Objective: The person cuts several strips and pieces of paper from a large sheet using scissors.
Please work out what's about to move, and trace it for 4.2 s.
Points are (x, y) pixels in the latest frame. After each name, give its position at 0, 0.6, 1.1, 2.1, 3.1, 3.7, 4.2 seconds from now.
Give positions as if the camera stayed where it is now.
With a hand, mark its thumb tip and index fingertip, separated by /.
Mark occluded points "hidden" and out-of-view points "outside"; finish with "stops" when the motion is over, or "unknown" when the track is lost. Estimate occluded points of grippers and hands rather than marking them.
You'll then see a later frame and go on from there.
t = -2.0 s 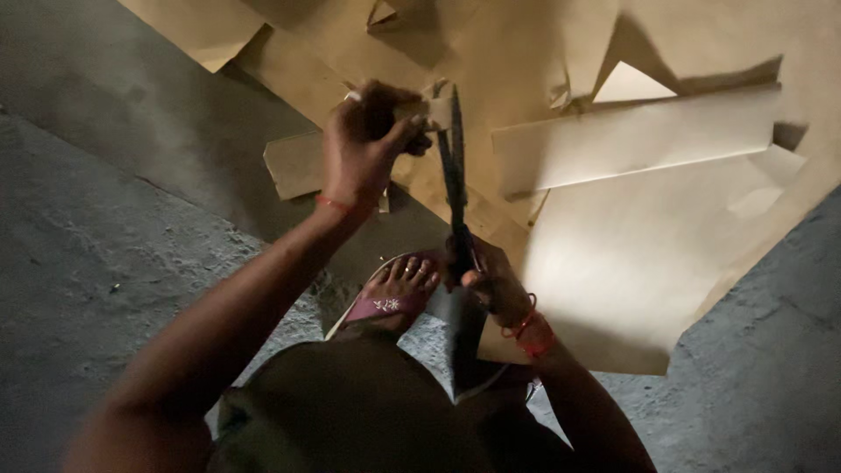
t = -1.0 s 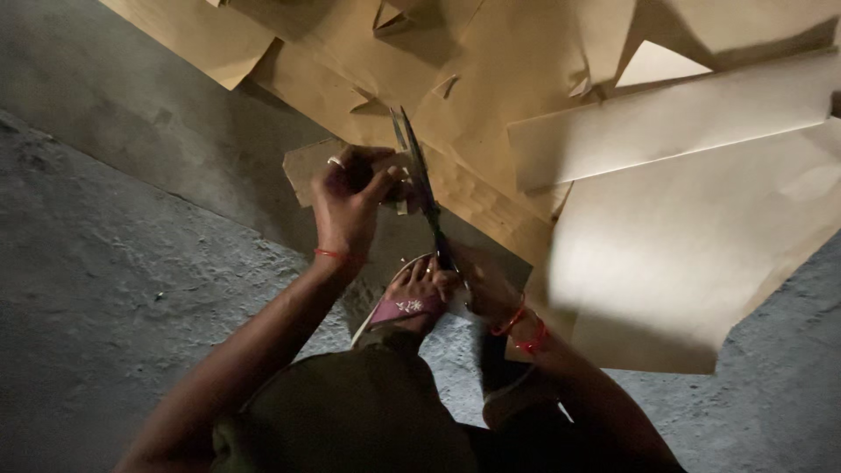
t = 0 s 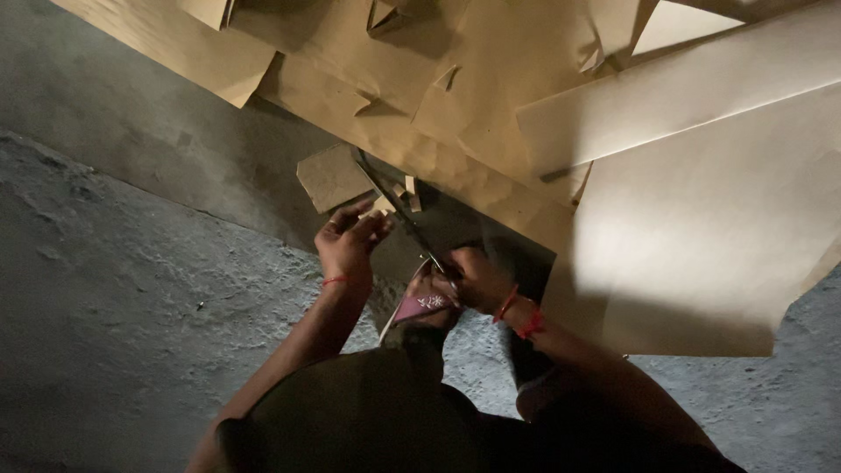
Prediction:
large black scissors: (405, 218) (471, 164) (488, 167) hidden (506, 189) (496, 175) (491, 166)
small folded brown paper piece: (381, 206) (392, 205) (438, 237) hidden (443, 39) (481, 56) (485, 60)
left hand: (373, 213)/(370, 204) (370, 189)/(389, 199) (427, 216)/(440, 207) (490, 209)/(514, 210) (451, 115)/(437, 71) (470, 119)/(467, 100) (466, 125)/(470, 139)
right hand: (431, 279)/(438, 284) (454, 244)/(479, 231) (453, 265)/(468, 214) (478, 176)/(473, 173) (518, 262)/(511, 257) (500, 242)/(501, 244) (495, 234)/(494, 235)

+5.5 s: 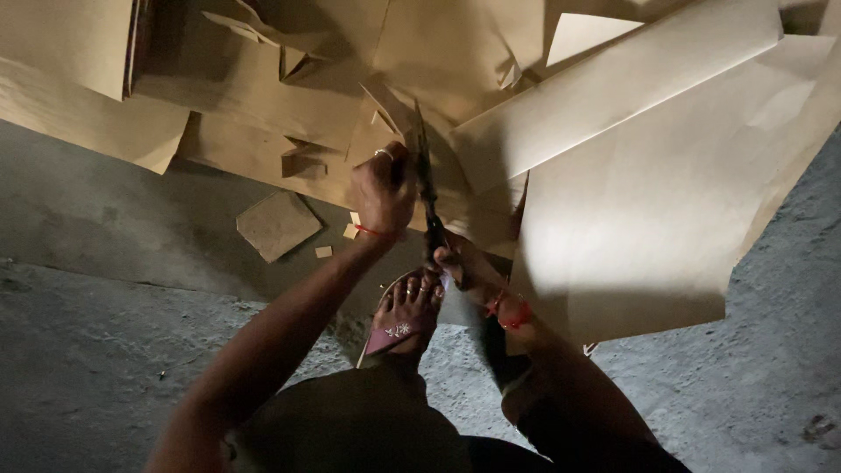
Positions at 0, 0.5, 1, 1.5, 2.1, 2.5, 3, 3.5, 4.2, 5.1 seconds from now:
large black scissors: (427, 188) (424, 185) (443, 183) (531, 150) (561, 210) (533, 163) (520, 226) (498, 253) (463, 228) (461, 222)
long wide paper strip: (618, 89) (618, 89) (618, 89) (618, 89) (618, 89) (618, 89) (618, 89) (569, 94) (563, 100) (565, 105)
small folded brown paper piece: (390, 112) (385, 113) (390, 141) (422, 193) (439, 205) (399, 173) hidden hidden hidden hidden
left hand: (411, 159)/(407, 164) (409, 167)/(406, 165) (400, 168)/(405, 178) (422, 214)/(426, 233) (432, 223)/(432, 243) (381, 185)/(381, 189) (448, 168)/(413, 129) (426, 131)/(413, 118) (417, 160)/(409, 169) (428, 180)/(417, 185)
right hand: (435, 255)/(427, 254) (423, 253)/(428, 256) (438, 252)/(440, 238) (443, 225)/(465, 216) (452, 232)/(471, 224) (453, 234)/(465, 221) (503, 290)/(504, 279) (511, 318)/(504, 308) (472, 294)/(476, 287) (461, 284)/(473, 279)

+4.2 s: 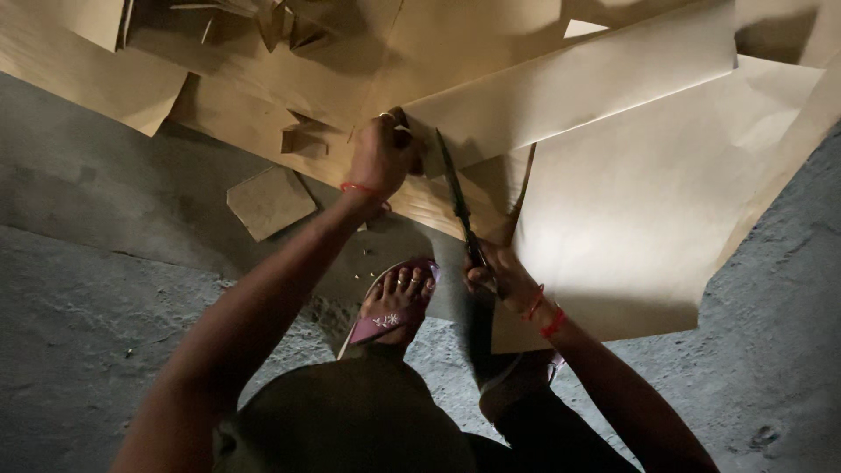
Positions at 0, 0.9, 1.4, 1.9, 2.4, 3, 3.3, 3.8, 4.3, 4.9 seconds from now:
large black scissors: (461, 208) (456, 204) (453, 201) (454, 199) (453, 200) (452, 204) (453, 198) (451, 193) (448, 192) (450, 181)
long wide paper strip: (568, 87) (569, 92) (569, 96) (575, 96) (578, 100) (580, 109) stops
left hand: (421, 134)/(412, 142) (430, 156)/(419, 160) (426, 157)/(416, 160) (434, 169)/(421, 177) (411, 137)/(412, 150) (424, 148)/(420, 157) (424, 153)/(421, 164) (426, 166)/(420, 176) (427, 158)/(424, 177) (429, 155)/(422, 178)
right hand: (468, 273)/(470, 268) (453, 266)/(465, 262) (450, 259)/(462, 254) (459, 248)/(465, 257) (448, 253)/(472, 255) (444, 258)/(465, 256) (447, 251)/(468, 248) (451, 253)/(465, 248) (452, 246)/(465, 251) (458, 235)/(462, 236)

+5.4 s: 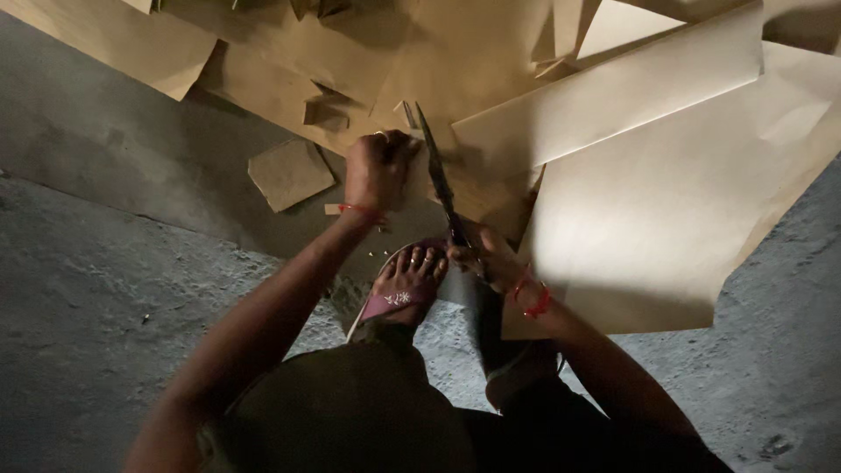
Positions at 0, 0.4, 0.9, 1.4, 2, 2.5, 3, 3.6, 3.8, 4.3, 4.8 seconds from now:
large black scissors: (443, 191) (437, 188) (430, 191) (429, 195) (399, 234) (382, 247) (405, 205) (477, 141) (450, 158) (445, 156) (455, 143)
small folded brown paper piece: (418, 164) (415, 167) (410, 179) (408, 191) (384, 239) (366, 252) (379, 237) (411, 218) (430, 233) (428, 230) (434, 228)
left hand: (415, 140)/(410, 150) (415, 143)/(407, 148) (410, 147)/(400, 154) (413, 158)/(400, 166) (381, 210)/(379, 220) (362, 223)/(366, 224) (369, 222)/(375, 225) (394, 211)/(408, 213) (414, 228)/(420, 224) (429, 233)/(421, 230) (431, 225)/(419, 222)
right hand: (448, 251)/(449, 244) (440, 250)/(440, 244) (437, 255)/(433, 257) (433, 251)/(425, 252) (427, 279)/(432, 282) (405, 300)/(413, 273) (424, 266)/(438, 246) (446, 219)/(466, 211) (446, 227)/(458, 216) stops

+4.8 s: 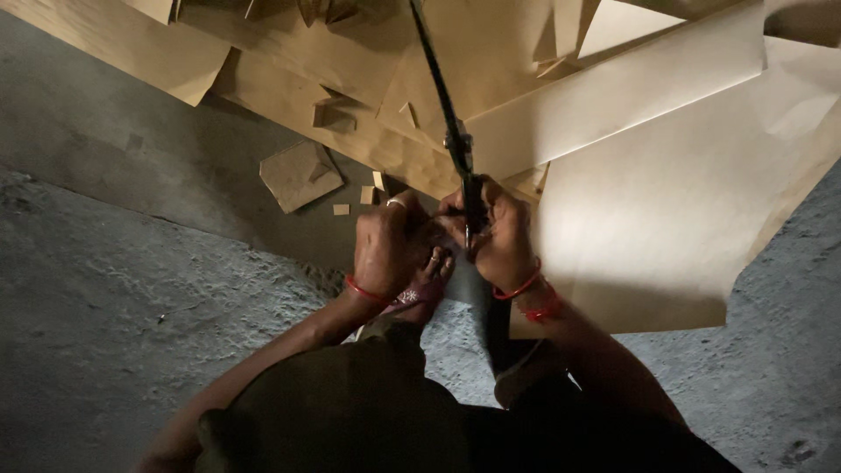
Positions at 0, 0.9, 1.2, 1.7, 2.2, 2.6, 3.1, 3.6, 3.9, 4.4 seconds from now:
large black scissors: (456, 138) (448, 174) (443, 171) (443, 175) (407, 205) (369, 231) (459, 165) (468, 162) (462, 162) (486, 153)
small folded brown paper piece: (435, 223) (427, 120) (431, 126) (428, 133) (383, 181) (331, 205) (427, 214) (432, 233) (431, 241) (448, 217)
left hand: (433, 221)/(421, 217) (412, 115)/(412, 105) (412, 128)/(410, 113) (409, 131)/(411, 121) (374, 174)/(374, 164) (319, 209)/(320, 201) (395, 205)/(411, 202) (423, 221)/(439, 204) (428, 227)/(440, 201) (410, 200)/(430, 182)
right hand: (443, 217)/(459, 206) (460, 259)/(444, 248) (457, 257)/(444, 248) (441, 250)/(444, 244) (427, 259)/(417, 257) (399, 283)/(392, 272) (436, 256)/(459, 220) (443, 255)/(448, 221) (451, 238)/(459, 227) (457, 216)/(475, 210)

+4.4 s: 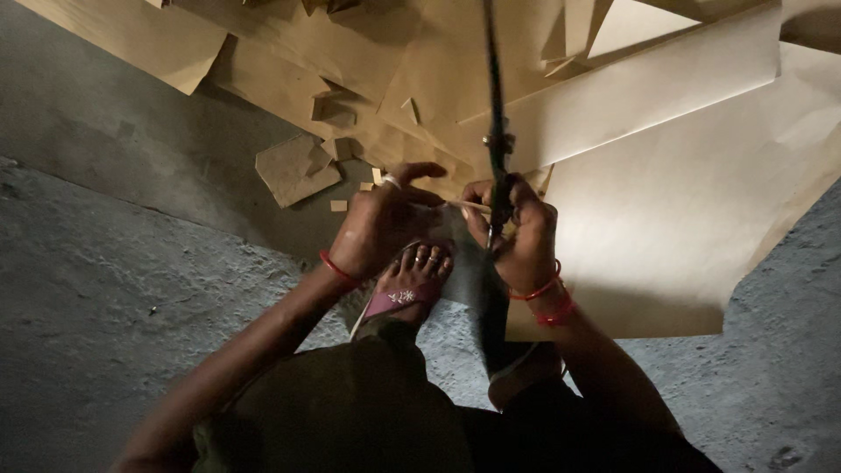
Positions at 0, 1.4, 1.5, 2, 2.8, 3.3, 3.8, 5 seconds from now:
large black scissors: (498, 142) (490, 157) (478, 168) (463, 155) (463, 152) (456, 146) (450, 147) (575, 125)
small folded brown paper piece: (457, 206) (418, 43) (424, 33) (450, 53) (461, 61) (443, 71) (419, 65) (454, 151)
left hand: (419, 188)/(439, 171) (413, 95)/(407, 62) (423, 82)/(418, 48) (437, 97)/(434, 105) (445, 107)/(441, 118) (441, 105)/(437, 107) (439, 107)/(431, 116) (453, 176)/(455, 191)
right hand: (467, 206)/(484, 200) (493, 226)/(485, 223) (498, 234)/(480, 231) (499, 205)/(475, 217) (461, 212)/(462, 204) (466, 210)/(462, 208) (452, 206)/(446, 212) (470, 191)/(501, 178)

